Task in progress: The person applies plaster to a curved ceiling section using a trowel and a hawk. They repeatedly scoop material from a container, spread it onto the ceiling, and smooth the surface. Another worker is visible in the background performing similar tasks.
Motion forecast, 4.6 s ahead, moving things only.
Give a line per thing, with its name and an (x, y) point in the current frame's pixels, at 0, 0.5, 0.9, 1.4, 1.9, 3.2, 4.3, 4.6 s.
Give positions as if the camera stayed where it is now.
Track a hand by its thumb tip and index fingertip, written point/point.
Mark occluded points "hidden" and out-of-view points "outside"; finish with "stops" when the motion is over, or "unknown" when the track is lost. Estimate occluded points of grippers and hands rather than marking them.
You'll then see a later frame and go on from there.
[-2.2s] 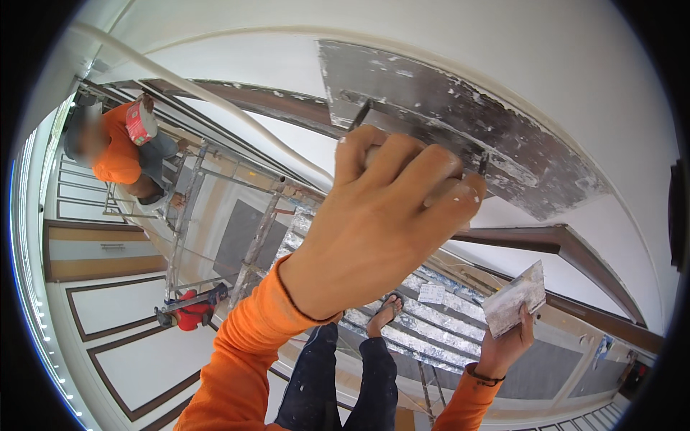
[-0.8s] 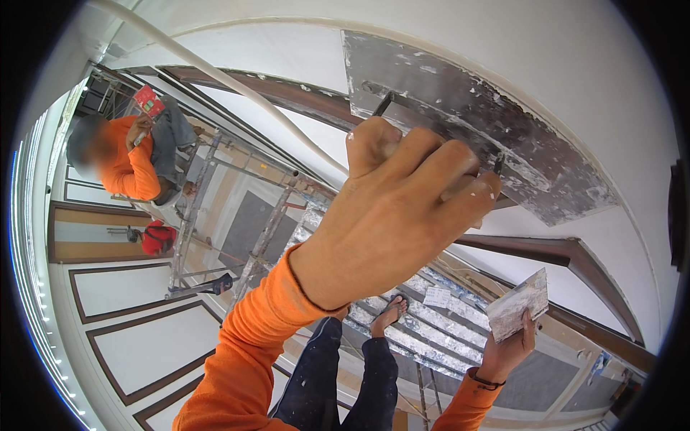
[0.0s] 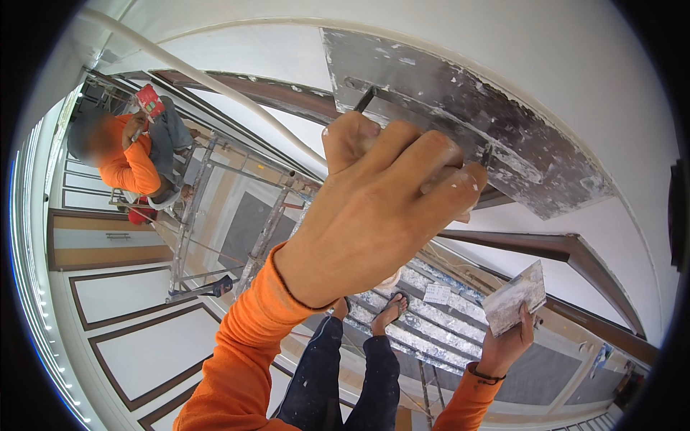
steel trowel with wooden handle: (447, 123) (448, 123) (461, 128) (465, 131) (481, 132) (477, 140) (464, 131) (457, 125)
plaster-stained flat metal scraper: (514, 298) (513, 299) (528, 288) (529, 258) (525, 249) (528, 255) (526, 247) (529, 246)
left hand: (435, 206)/(468, 182) (431, 205)/(466, 178) (438, 200)/(467, 167) (456, 208)/(372, 99) (442, 175)/(343, 103) (463, 208)/(345, 111) (463, 222)/(379, 109) (461, 221)/(392, 117)
right hand: (527, 310)/(532, 288) (526, 311)/(529, 289) (543, 300)/(553, 262) (544, 277)/(564, 233) (539, 267)/(557, 222) (541, 274)/(560, 237) (540, 266)/(556, 235) (543, 266)/(557, 236)

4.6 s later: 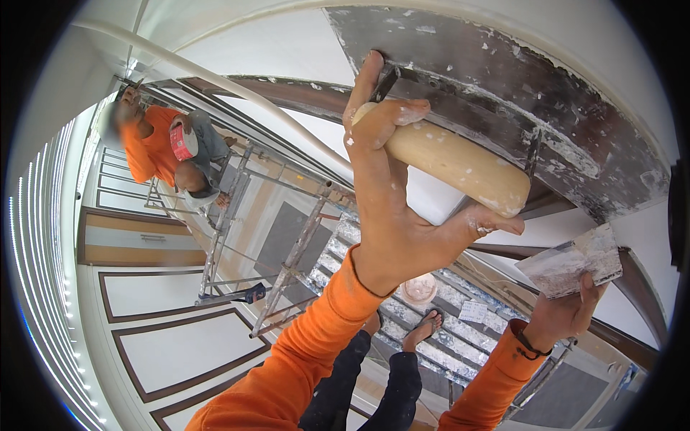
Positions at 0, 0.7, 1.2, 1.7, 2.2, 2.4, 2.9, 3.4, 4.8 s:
steel trowel with wooden handle: (496, 113) (495, 116) (500, 116) (513, 122) (530, 127) (533, 128) (539, 126) (527, 121) (500, 116)
plaster-stained flat metal scraper: (574, 262) (573, 262) (572, 262) (570, 260) (567, 259) (568, 259) (572, 257) (580, 270) (508, 319)
left hand: (504, 233)/(418, 102) (503, 244)/(411, 113) (507, 237)/(409, 110) (500, 238)/(392, 103) (513, 229)/(364, 99) (517, 229)/(371, 98) (511, 219)/(396, 91) (484, 188)/(368, 78) (414, 178)/(427, 150)
right hand: (588, 284)/(602, 250) (588, 285)/(602, 252) (583, 283)/(605, 251) (581, 284)/(601, 246) (575, 281)/(591, 247) (582, 282)/(597, 239) (586, 281)/(604, 236) (592, 292)/(613, 250) (521, 329)/(533, 299)

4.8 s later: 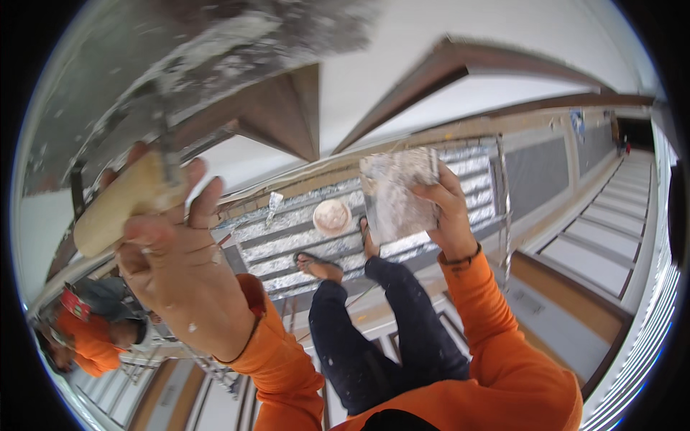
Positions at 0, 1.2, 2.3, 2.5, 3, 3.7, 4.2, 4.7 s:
steel trowel with wooden handle: (162, 92) hidden hidden hidden (64, 91) (46, 134) (107, 107) (163, 74)
plaster-stained flat metal scraper: (399, 194) (337, 213) (341, 239) (342, 246) (381, 222) (350, 236) (400, 194) (420, 181)
left hand: (145, 234)/(136, 200) (26, 239)/(57, 199) (41, 212)/(67, 178) (32, 230)/(65, 187) (51, 265)/(85, 204) (31, 253)/(51, 244) (83, 258)/(89, 203) (117, 237)/(94, 177)
right hand: (419, 192)/(406, 158) (348, 221)/(342, 207) (338, 244)/(345, 233) (342, 247)/(345, 242) (387, 225)/(389, 217) (348, 241)/(355, 230) (408, 205)/(408, 200) (430, 194)/(423, 175)

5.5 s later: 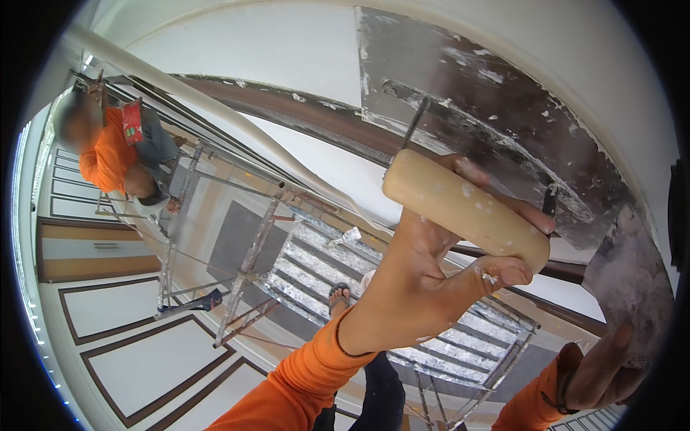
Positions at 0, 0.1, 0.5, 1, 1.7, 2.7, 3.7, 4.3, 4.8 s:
steel trowel with wooden handle: (483, 138) (490, 139) (502, 141) (469, 110) (433, 95) (436, 104) (472, 129) (494, 141) (504, 150)
plaster-stained flat metal scraper: (631, 282) (630, 282) (642, 342) (525, 251) (405, 176) (453, 214) (564, 274) (588, 304) (608, 315)
left hand: (519, 270)/(490, 170) (521, 276)/(498, 180) (535, 286)/(533, 235) (526, 286)/(515, 201) (507, 315)/(507, 241) (492, 326)/(487, 249) (504, 288)/(478, 179) (516, 271)/(470, 178) (519, 271)/(465, 169)

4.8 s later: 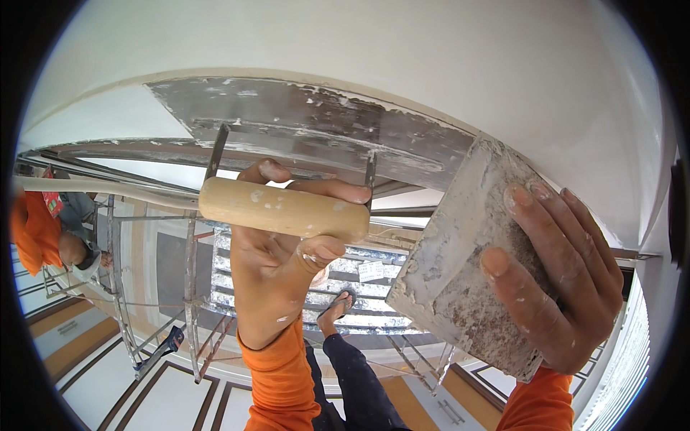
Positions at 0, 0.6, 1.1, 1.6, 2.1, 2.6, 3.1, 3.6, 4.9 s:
steel trowel with wooden handle: (307, 136) (310, 140) (313, 143) (319, 141) (318, 142) (309, 137) (324, 147) (328, 148) (316, 144)
plaster-stained flat metal scraper: (480, 256) (509, 265) (492, 264) (456, 250) (503, 265) (418, 250) (504, 263) (490, 260) (552, 277)
right hand: (483, 285)/(489, 247) (507, 288)/(523, 253) (487, 296)/(503, 276) (466, 276)/(467, 245) (495, 295)/(515, 263) (428, 266)/(414, 241) (501, 285)/(515, 252) (491, 285)/(513, 252) (544, 299)/(556, 260)

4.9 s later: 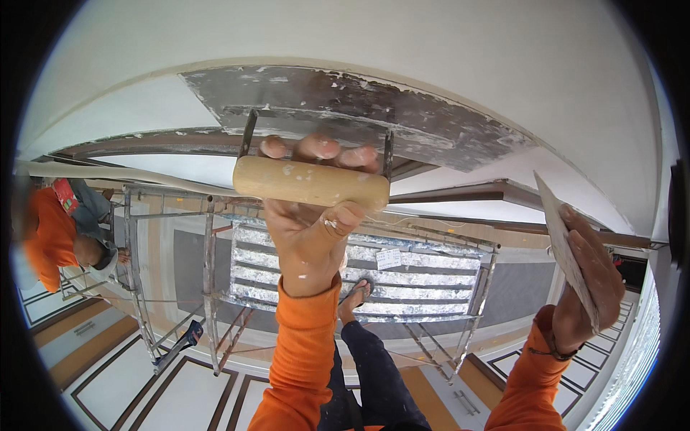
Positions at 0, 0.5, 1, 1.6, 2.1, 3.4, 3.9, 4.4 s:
steel trowel with wooden handle: (345, 121) (360, 128) (362, 145) (344, 260) (347, 297) (323, 360) (326, 357) (328, 355)
plaster-stained flat metal scraper: (566, 248) (544, 238) (541, 241) (559, 267) (458, 240) (525, 172) (523, 169) (524, 166)
left hand: (360, 218)/(286, 141) (357, 235)/(292, 160) (361, 241)/(296, 171) (321, 329)/(326, 299) (280, 287)/(322, 301) (297, 339)/(313, 336) (300, 337)/(315, 335) (303, 333)/(313, 343)
right hand: (559, 270)/(569, 232) (532, 246)/(546, 226) (531, 250)/(540, 234) (545, 296)/(569, 261) (470, 265)/(474, 227) (522, 186)/(545, 177) (518, 180)/(535, 173) (525, 183)/(542, 171)

